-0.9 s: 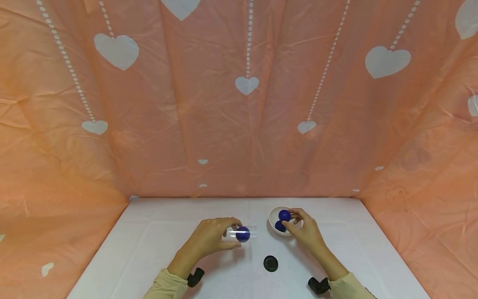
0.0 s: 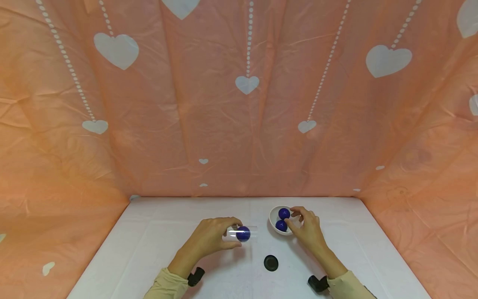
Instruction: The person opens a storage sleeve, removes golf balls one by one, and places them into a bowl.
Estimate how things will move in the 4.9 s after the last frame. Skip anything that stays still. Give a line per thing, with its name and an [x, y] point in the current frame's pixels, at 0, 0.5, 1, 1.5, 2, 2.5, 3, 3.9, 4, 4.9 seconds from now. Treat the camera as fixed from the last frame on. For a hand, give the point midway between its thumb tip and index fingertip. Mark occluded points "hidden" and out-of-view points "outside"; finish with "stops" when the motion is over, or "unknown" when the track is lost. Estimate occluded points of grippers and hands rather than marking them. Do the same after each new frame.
blue golf ball: [243, 233] [244, 233] [245, 234] [245, 234] [244, 234] [247, 235] [257, 236] [264, 231] [266, 229] [280, 217]
right hand: [285, 216] [281, 220] [266, 231] [259, 236] [256, 236] [255, 237] [256, 236] [263, 233] [265, 231] [277, 219]

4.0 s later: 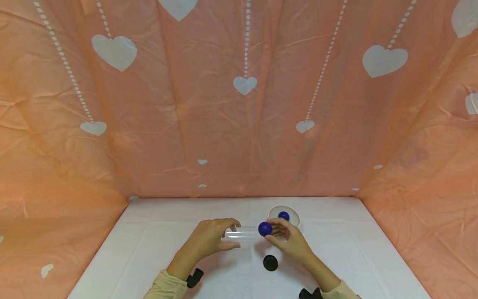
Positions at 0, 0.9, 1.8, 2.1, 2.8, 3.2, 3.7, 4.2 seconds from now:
clear plastic storage sleeve: [239, 233] [238, 235] [237, 236] [237, 238] [230, 238] [224, 240] [219, 242] [213, 243]
blue golf ball: [265, 229] [279, 218] [280, 214] [276, 220] stops
left hand: [236, 237] [236, 239] [235, 239] [235, 241] [230, 242] [225, 243] [218, 243] [212, 244]
right hand: [264, 231] [276, 219] [278, 215] [282, 214] [290, 215] [294, 216] [298, 218] [304, 220]

